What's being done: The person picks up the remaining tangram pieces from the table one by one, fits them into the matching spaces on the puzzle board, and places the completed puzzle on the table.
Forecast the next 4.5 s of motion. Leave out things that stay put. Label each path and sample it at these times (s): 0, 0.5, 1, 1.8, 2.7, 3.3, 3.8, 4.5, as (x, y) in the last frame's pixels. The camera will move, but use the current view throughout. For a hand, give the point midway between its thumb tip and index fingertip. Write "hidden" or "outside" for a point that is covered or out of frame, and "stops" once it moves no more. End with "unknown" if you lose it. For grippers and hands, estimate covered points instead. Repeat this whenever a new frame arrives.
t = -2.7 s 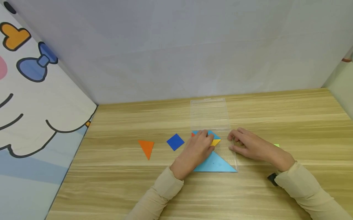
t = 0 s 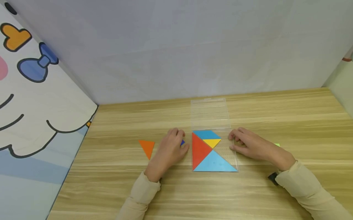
left hand: (184, 139) (179, 139) (178, 139) (178, 140) (178, 142) (177, 143) stops

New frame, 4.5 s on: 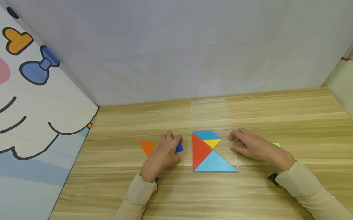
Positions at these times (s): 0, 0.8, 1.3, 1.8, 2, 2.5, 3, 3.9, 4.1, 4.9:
dark blue square tangram piece: (178, 147) (178, 147) (178, 147) (180, 145) (182, 144) (187, 143) (192, 141) (205, 142) (208, 143) (220, 147)
left hand: (177, 146) (177, 146) (177, 146) (180, 142) (182, 141) (186, 139) (191, 138) (203, 139) (207, 140) (216, 144)

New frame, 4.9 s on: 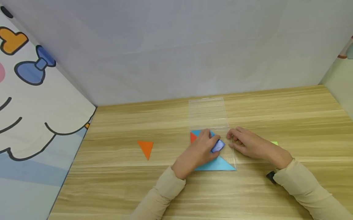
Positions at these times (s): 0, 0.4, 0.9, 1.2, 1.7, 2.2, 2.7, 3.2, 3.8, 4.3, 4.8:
left hand: (214, 143) (217, 145) (219, 146) stops

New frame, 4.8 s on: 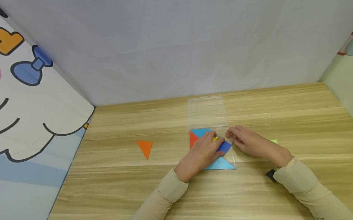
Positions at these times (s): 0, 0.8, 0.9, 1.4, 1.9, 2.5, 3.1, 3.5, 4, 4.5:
left hand: (219, 145) (218, 145) (217, 145) (211, 143) (202, 144) (194, 148) (190, 151) stops
right hand: (225, 137) (224, 137) (224, 137) (224, 137) (225, 138) (225, 137) (225, 137) (227, 138) (236, 135) (247, 134)

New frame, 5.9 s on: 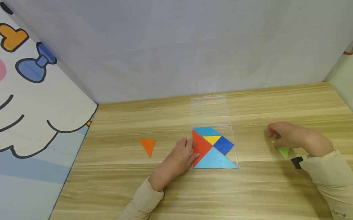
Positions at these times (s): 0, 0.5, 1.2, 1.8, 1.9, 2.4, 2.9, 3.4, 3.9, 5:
light green triangle tangram piece: (283, 150) (281, 148) (279, 148) (275, 145) (274, 145) (273, 144) (268, 145) (257, 145) (247, 148) (233, 156)
right hand: (265, 140) (269, 143) (270, 146) (265, 146) (264, 146) (262, 144) (257, 145) (249, 144) (242, 146) (231, 153)

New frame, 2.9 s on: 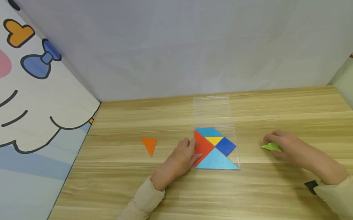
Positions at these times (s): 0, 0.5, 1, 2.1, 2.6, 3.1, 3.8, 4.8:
light green triangle tangram piece: (272, 147) (262, 146) (254, 149) (240, 156) (239, 156) (237, 159) (235, 159) (234, 158)
right hand: (259, 147) (251, 146) (245, 148) (233, 154) (233, 155) (234, 155) (232, 155) (230, 161)

